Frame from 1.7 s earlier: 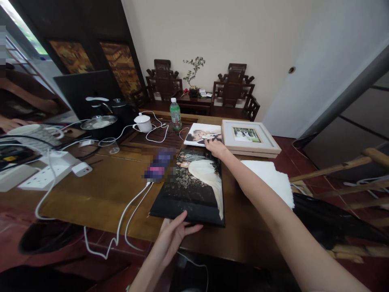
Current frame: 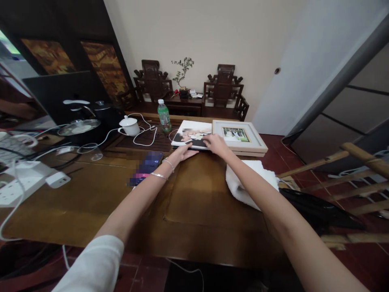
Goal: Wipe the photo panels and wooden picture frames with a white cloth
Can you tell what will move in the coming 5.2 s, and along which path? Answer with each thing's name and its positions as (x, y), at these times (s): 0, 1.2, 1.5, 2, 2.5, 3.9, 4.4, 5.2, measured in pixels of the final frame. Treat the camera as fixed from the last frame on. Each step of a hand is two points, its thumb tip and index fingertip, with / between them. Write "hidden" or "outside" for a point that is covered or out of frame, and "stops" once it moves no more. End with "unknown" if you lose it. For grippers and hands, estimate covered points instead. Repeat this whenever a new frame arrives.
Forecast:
wooden frame with garden wedding photo: (236, 135) (235, 135) (235, 135) (242, 121) (217, 121) (216, 196) (219, 183) (220, 183)
white cloth: (253, 182) (253, 182) (253, 182) (253, 182) (253, 182) hidden (249, 176) (247, 170)
left hand: (193, 143)/(194, 146) (196, 143)/(194, 150) (222, 138)/(214, 136) (220, 127)/(217, 127) (185, 126)/(187, 127) (190, 194)/(187, 195) (193, 183)/(186, 170) (191, 181)/(202, 174)
right hand: (209, 140)/(206, 139) (256, 144)/(259, 144) (257, 143)/(260, 144) (269, 131)/(269, 135) (286, 155)/(279, 151) unknown

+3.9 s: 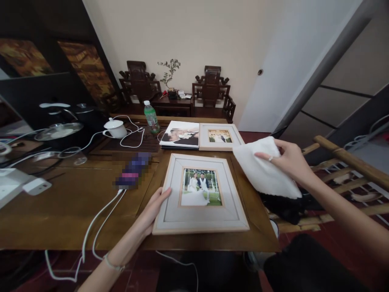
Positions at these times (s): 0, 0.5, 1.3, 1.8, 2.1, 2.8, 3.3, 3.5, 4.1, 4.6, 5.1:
wooden frame with garden wedding photo: (201, 189) (204, 178) (205, 178) (204, 178) stops
white cloth: hidden (229, 169) (230, 164) (230, 165) (226, 165) (226, 164) (230, 159) (230, 170) (195, 151) (224, 154) (239, 188)
left hand: (174, 188)/(173, 191) (179, 180)/(173, 168) (177, 178)/(188, 171) (176, 179)/(188, 171) (175, 180)/(186, 171) (175, 179)/(185, 171) (181, 177)/(186, 170) (180, 177)/(186, 169) (177, 178)/(187, 170) (176, 180)/(186, 170) (175, 181)/(188, 171)

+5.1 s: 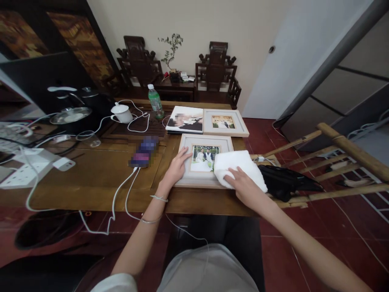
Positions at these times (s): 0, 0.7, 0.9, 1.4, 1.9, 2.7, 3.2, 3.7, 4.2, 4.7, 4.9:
white cloth: (239, 170) (237, 171) (235, 174) (228, 140) (231, 163) (229, 156) (230, 154) (226, 156) (230, 145) (228, 170) (228, 154)
left hand: (182, 163)/(193, 154) (183, 163)/(193, 155) (186, 161)/(192, 153) (190, 160)/(192, 153) (189, 159)/(192, 154) (189, 160)/(192, 154) (191, 161)/(193, 154) (185, 159)/(192, 151) (186, 156)/(193, 150) stops
right hand: (241, 186)/(222, 178) (237, 186)/(220, 178) (237, 192)/(218, 181) (226, 152)/(215, 143) (231, 178)/(214, 171) (229, 171)/(213, 164) (232, 168)/(215, 159) (226, 173)/(209, 167) (228, 158)/(215, 150) (232, 187)/(213, 180) (228, 168)/(214, 160)

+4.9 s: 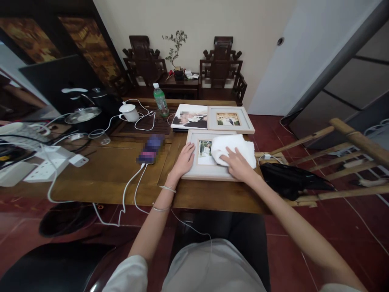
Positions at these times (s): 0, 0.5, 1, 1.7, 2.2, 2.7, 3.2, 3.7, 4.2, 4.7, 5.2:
white cloth: (233, 151) (232, 153) (233, 138) (211, 151) (214, 159) (240, 165) (242, 165) (238, 137) (211, 132) (245, 142) (240, 155)
right hand: (233, 165)/(219, 158) (233, 168)/(217, 163) (232, 152)/(220, 143) (205, 164)/(195, 163) (210, 173)/(199, 173) (231, 179)/(219, 176) (236, 180)/(223, 178) (238, 149)/(226, 142) (208, 143)/(199, 141) (241, 153)/(232, 151) (238, 169)/(225, 164)

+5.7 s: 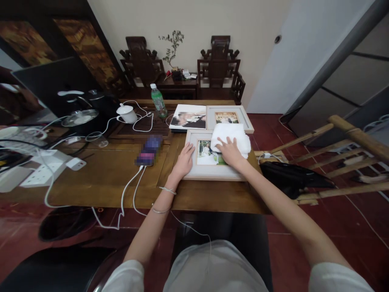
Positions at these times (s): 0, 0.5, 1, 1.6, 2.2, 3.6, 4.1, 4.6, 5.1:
white cloth: (230, 140) (232, 159) (229, 141) (226, 150) (228, 154) (219, 160) (218, 143) (210, 148) (210, 148)
left hand: (189, 157)/(196, 148) (190, 157)/(196, 147) (190, 156)/(196, 146) (191, 155)/(196, 146) (191, 155)/(196, 146) (191, 156)/(196, 146) (192, 155)/(196, 146) (192, 150)/(193, 141) (191, 149)/(192, 140)
right hand: (226, 151)/(216, 147) (231, 173)/(215, 166) (229, 155)/(216, 152) (226, 165)/(210, 158) (228, 168)/(215, 164) (221, 175)/(202, 170) (219, 156)/(204, 154) (204, 162)/(194, 161) (199, 162)/(194, 160)

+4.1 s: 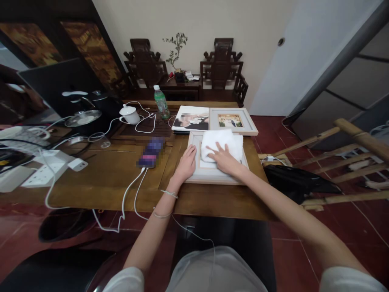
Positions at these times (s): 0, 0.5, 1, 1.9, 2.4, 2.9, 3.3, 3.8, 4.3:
white cloth: (221, 146) (214, 151) (213, 151) (218, 167) (257, 160) (252, 149) (257, 163) (227, 129) (229, 132)
right hand: (222, 160)/(207, 157) (206, 166)/(197, 164) (202, 165)/(196, 163) (206, 181)/(202, 180) (253, 175)/(241, 173) (248, 163)/(237, 161) (254, 177)/(239, 174) (222, 140)/(213, 137) (221, 141)/(217, 142)

